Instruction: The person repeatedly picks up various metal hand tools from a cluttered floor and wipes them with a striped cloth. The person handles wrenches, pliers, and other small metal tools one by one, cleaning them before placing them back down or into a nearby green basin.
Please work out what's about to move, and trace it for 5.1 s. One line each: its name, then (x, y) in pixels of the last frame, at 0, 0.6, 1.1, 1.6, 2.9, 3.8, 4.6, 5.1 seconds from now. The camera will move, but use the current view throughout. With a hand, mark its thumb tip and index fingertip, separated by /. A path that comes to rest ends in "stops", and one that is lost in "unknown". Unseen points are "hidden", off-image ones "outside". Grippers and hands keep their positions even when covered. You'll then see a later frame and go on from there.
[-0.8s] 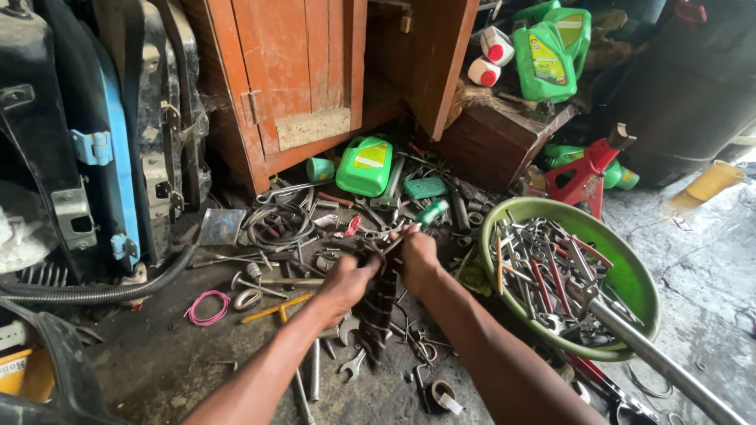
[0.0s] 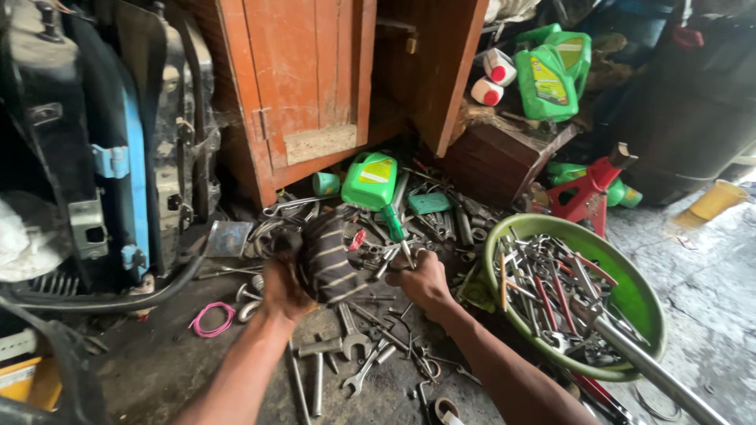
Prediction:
dark striped cloth: (326, 260) (323, 258) (317, 276) (305, 274) (335, 302) (355, 294) (363, 287) (301, 307)
green-handled screwdriver: (398, 234) (346, 273) (322, 275) (323, 277) (363, 301) (380, 300) (544, 264) (524, 261)
left hand: (302, 235)/(324, 232) (340, 258)/(347, 258) (308, 252)/(315, 258) (275, 242)/(297, 247) (353, 261)/(348, 267) (372, 257)/(387, 273) (332, 260)/(350, 258) (281, 276)/(302, 277)
right hand: (388, 280)/(395, 262) (355, 304)/(356, 292) (343, 320)/(345, 303) (353, 323)/(334, 309) (404, 316)/(400, 313) (408, 356)/(396, 343) (523, 292)/(521, 283) (406, 318)/(399, 314)

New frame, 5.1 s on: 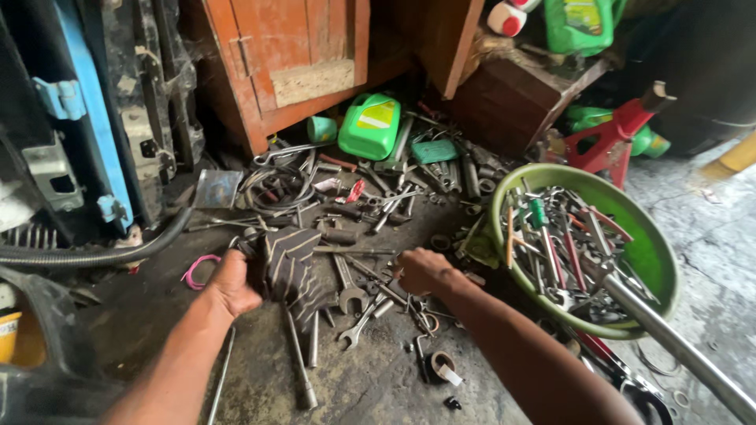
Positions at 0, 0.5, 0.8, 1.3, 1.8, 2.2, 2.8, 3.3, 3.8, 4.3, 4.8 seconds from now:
dark striped cloth: (289, 269) (281, 273) (298, 278) (331, 275) (333, 270) (337, 269) (336, 278) (343, 269) (343, 270) (350, 272) (360, 269)
small slim metal tool: hidden (372, 261) (362, 250) (332, 234) (335, 250) (344, 227) (348, 235) (358, 226) (346, 222) (349, 230) (352, 227)
left hand: (265, 236)/(290, 237) (266, 248)/(281, 252) (279, 252)/(288, 259) (314, 231)/(330, 251) (317, 227)/(338, 243) (332, 236)/(339, 248) (351, 249)/(355, 255) (342, 235)/(352, 245) (351, 243)/(352, 249) (352, 243)/(359, 246) (355, 247)/(360, 238)
right hand: (405, 280)/(397, 276) (391, 283)/(390, 279) (381, 268)/(384, 266) (333, 220)/(340, 233) (347, 254)/(340, 250) (365, 227)/(363, 227) (373, 229)/(375, 228) (372, 224)/(364, 219) (364, 227)/(357, 220) (360, 232)/(356, 220) (388, 218)/(377, 213)

